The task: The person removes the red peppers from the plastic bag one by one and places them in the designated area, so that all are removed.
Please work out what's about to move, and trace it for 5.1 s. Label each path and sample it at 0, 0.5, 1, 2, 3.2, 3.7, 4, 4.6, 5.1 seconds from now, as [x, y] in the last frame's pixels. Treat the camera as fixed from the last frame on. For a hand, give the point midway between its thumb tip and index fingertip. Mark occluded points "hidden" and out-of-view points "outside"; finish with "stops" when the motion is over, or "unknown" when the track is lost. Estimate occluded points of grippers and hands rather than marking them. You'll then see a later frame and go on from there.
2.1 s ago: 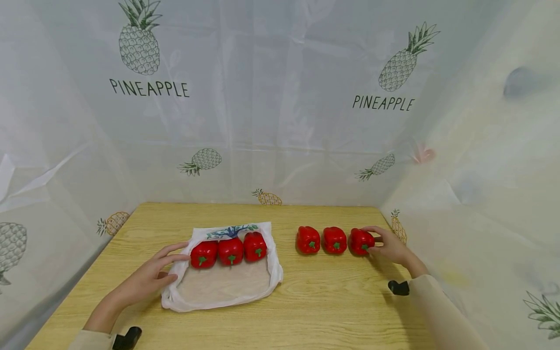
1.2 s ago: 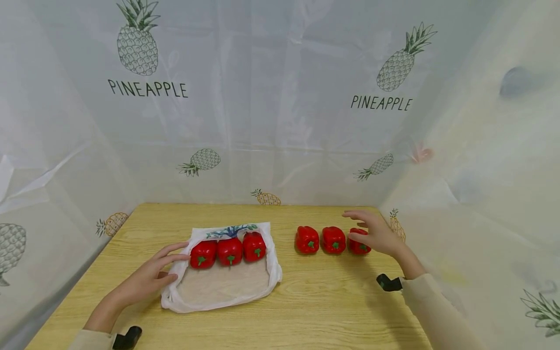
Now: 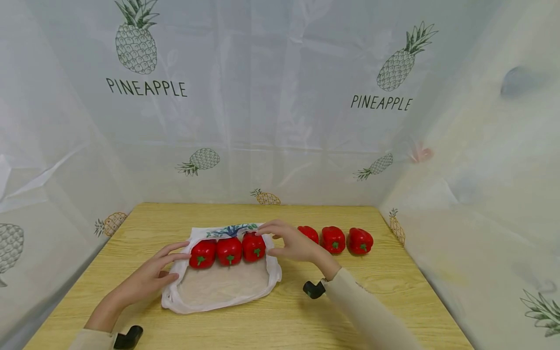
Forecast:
red bell pepper: [254, 247] [254, 247] [253, 249] [253, 251] [263, 247] [284, 248] [295, 251] [306, 259] [309, 262]
right hand: [262, 246] [254, 246] [250, 250] [250, 251] [263, 248] [283, 247] [295, 251] [306, 260] [310, 263]

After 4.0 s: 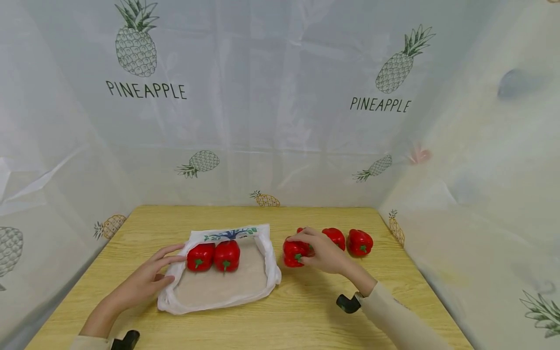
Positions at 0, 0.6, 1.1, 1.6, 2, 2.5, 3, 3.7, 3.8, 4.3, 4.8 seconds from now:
red bell pepper: [296, 253] [307, 260] [310, 264] [313, 268] [316, 272] stops
right hand: [295, 253] [306, 262] [310, 265] [313, 269] [315, 273] [318, 275] [318, 276] [311, 268] [305, 266] [270, 258] [241, 258]

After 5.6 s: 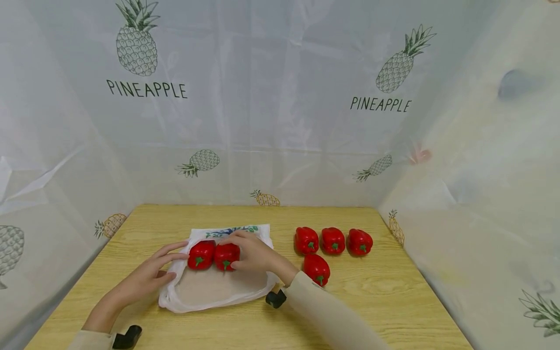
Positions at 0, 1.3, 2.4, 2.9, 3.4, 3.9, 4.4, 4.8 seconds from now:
red bell pepper: [227, 257] [226, 262] [247, 256] [273, 249] [298, 246] [319, 247] [338, 251] [345, 258]
right hand: [223, 258] [220, 265] [242, 262] [271, 254] [295, 250] [317, 250] [339, 255] [346, 262]

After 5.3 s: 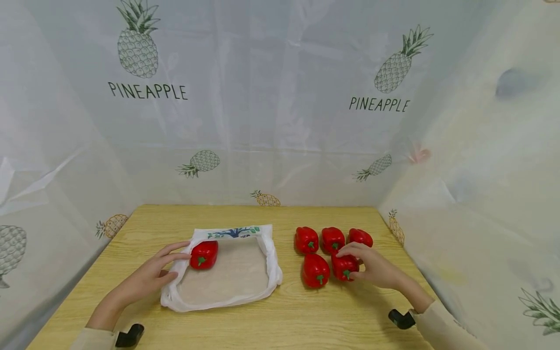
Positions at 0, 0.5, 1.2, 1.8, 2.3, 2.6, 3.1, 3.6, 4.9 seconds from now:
right hand: [346, 271] [346, 273] [347, 273] [348, 273] [327, 261] [295, 254] [240, 254] [215, 253] [200, 258]

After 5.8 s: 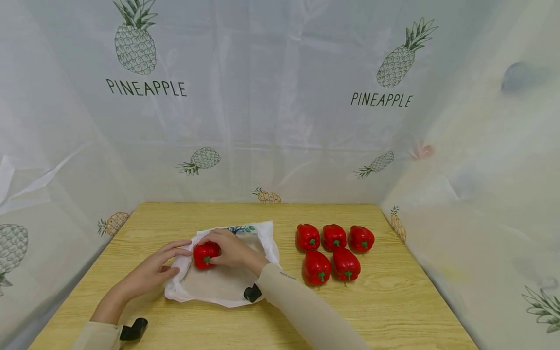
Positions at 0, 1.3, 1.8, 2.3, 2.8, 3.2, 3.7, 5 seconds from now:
red bell pepper: [207, 256] [256, 246] [296, 240] [335, 239] [367, 246] [374, 253] [377, 260] [375, 268]
right hand: [201, 256] [254, 247] [295, 243] [339, 243] [371, 248] [379, 255] [382, 261] [379, 270]

